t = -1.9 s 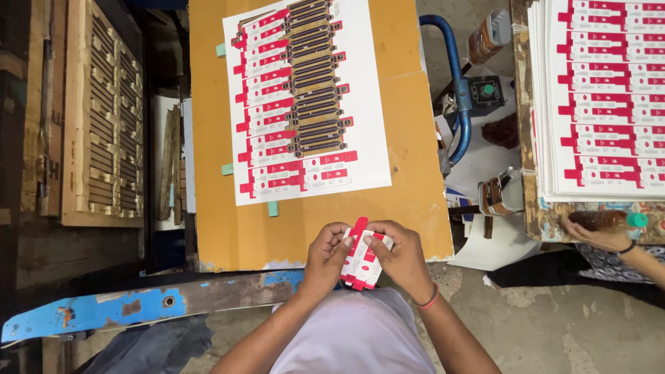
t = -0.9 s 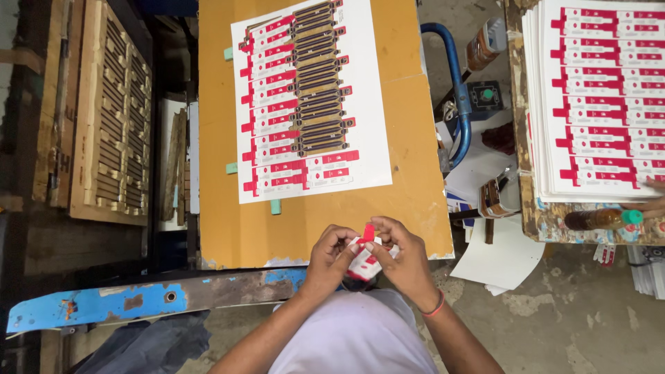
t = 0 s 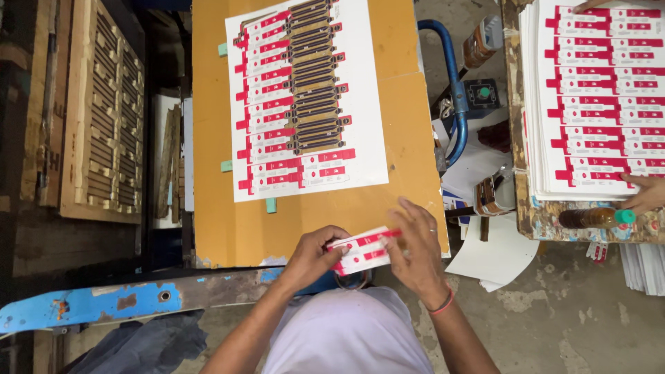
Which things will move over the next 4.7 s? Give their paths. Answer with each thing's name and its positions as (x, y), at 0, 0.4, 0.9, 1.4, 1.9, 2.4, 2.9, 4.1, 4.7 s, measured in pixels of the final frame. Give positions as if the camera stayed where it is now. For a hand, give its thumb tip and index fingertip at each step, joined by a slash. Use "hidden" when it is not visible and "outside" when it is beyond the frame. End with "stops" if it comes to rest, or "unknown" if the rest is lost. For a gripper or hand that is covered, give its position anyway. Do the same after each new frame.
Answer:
red and white carton blank: (364, 251) (364, 256) (347, 280) (352, 287) (360, 279) (349, 281) (350, 281) (356, 265) (343, 264)
left hand: (346, 248)/(349, 239) (350, 249)/(352, 232) (343, 272)/(342, 253) (346, 278)/(345, 273) (337, 266)/(334, 262) (345, 277)/(345, 277) (336, 273)/(334, 273) (331, 261)/(325, 246) (335, 264)/(328, 249)
right hand: (391, 235)/(398, 216) (384, 243)/(379, 230) (356, 274)/(352, 255) (352, 279)/(354, 272) (388, 273)/(389, 270) (353, 282)/(355, 259) (366, 282)/(370, 280) (385, 270)/(386, 263) (354, 268)/(351, 254)

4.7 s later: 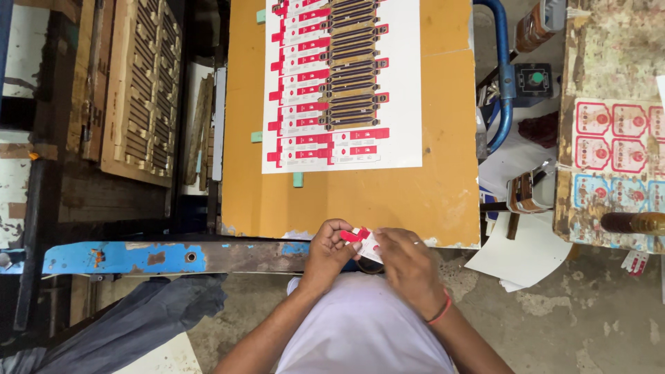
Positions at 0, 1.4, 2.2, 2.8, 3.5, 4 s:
red and white carton blank: (367, 244) (366, 233) (366, 234) (363, 261) (373, 240) (402, 239)
left hand: (358, 244)/(351, 228) (346, 232)/(334, 208) (360, 244)/(343, 207) (360, 246)/(359, 245) (368, 242)/(369, 225) (393, 234)/(396, 222)
right hand: (379, 249)/(377, 235) (401, 248)/(405, 244) (371, 251)/(376, 227) (368, 252)/(369, 247) (419, 244)/(422, 241) (446, 245)/(437, 246)

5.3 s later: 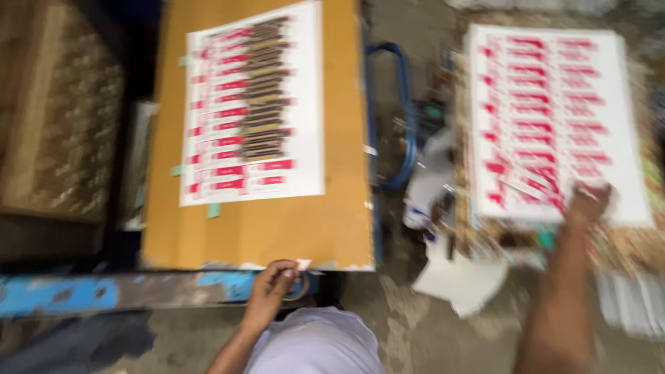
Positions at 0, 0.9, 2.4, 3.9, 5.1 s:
red and white carton blank: (527, 183) (527, 183) (522, 167) (557, 222) (557, 222)
red and white carton blank: (267, 175) (269, 164) (296, 249) (339, 241) (281, 251)
left hand: (289, 273)/(294, 268) (248, 193)/(231, 160) (286, 223)/(287, 207) (318, 228)/(319, 210) (275, 242)/(268, 222)
right hand: (583, 185)/(599, 174) (266, 176)/(266, 149) (527, 180)/(549, 159) (502, 231)/(503, 221) (292, 236)/(286, 219)

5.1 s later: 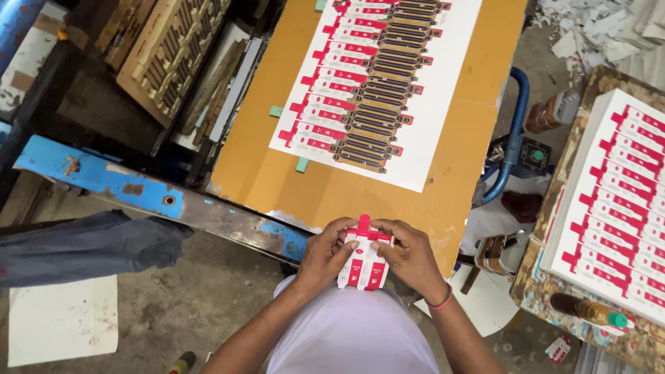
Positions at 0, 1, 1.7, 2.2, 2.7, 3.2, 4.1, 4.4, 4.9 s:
red and white carton blank: (365, 257) (372, 264) (383, 260) (385, 252) (374, 235) (372, 262) (376, 276) (380, 271) (403, 270)
left hand: (356, 244)/(355, 222) (359, 259)/(354, 243) (368, 267)/(362, 265) (364, 257)/(361, 253) (350, 246)/(335, 223) (362, 256)/(366, 252) (367, 257)/(368, 249) (369, 260)/(371, 253) (391, 256)/(397, 247)
right hand: (375, 245)/(375, 226) (377, 249)/(379, 244) (380, 266)/(376, 248) (391, 253)/(395, 233) (396, 242)/(395, 233) (392, 260)/(392, 247) (378, 263)/(384, 242) (380, 265)/(383, 246) (542, 307)/(581, 319)

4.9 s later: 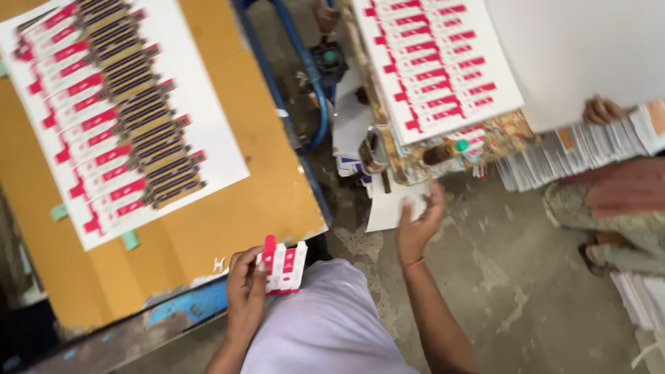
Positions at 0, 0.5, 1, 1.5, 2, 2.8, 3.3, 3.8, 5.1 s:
red and white carton blank: (283, 266) (292, 272) (333, 274) (351, 325) (348, 322) (277, 237) (286, 214) (278, 226) (314, 253)
bottle of brown liquid with green cap: (445, 152) (439, 185) outside outside hidden hidden hidden hidden hidden
left hand: (262, 266)/(264, 251) (275, 263)/(278, 249) (333, 256)/(342, 250) (352, 303)/(363, 299) (345, 298)/(356, 292) (261, 221)/(263, 204) (267, 209)/(258, 196) (267, 221)/(265, 211) (299, 257)/(291, 241)
right hand: (403, 199)/(430, 185) (423, 179)/(440, 177) outside outside outside (436, 54)/(448, 56) (373, 83)/(376, 81) (287, 210)/(275, 185) (319, 231)/(308, 228)

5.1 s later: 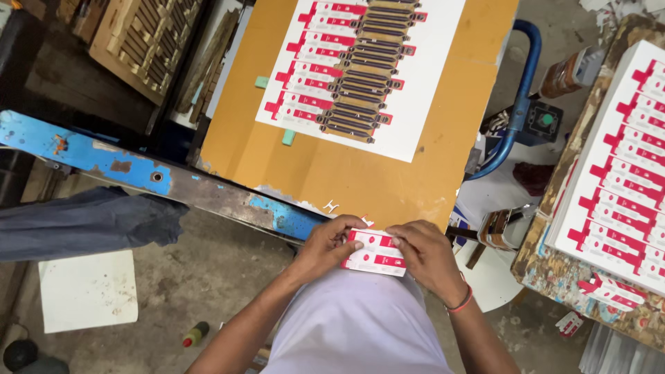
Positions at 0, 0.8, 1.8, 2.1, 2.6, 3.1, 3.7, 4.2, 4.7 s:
red and white carton blank: (375, 252) (370, 248) (367, 246) (364, 248) (378, 251) (374, 247) (368, 246) (372, 232) (355, 222)
left hand: (360, 245)/(364, 226) (361, 243)/(359, 240) (363, 245)/(361, 241) (365, 247)/(364, 241) (355, 234)/(353, 233) (361, 249)/(359, 227) (365, 245)/(362, 241) (355, 233)/(340, 199) (357, 232)/(341, 198)
right hand: (395, 239)/(388, 228) (383, 246)/(378, 241) (375, 250)/(377, 226) (372, 247)/(376, 246) (402, 257)/(406, 253) (397, 253)/(390, 240) (383, 253)/(384, 251) (399, 243)/(402, 236) (365, 241)/(372, 215)

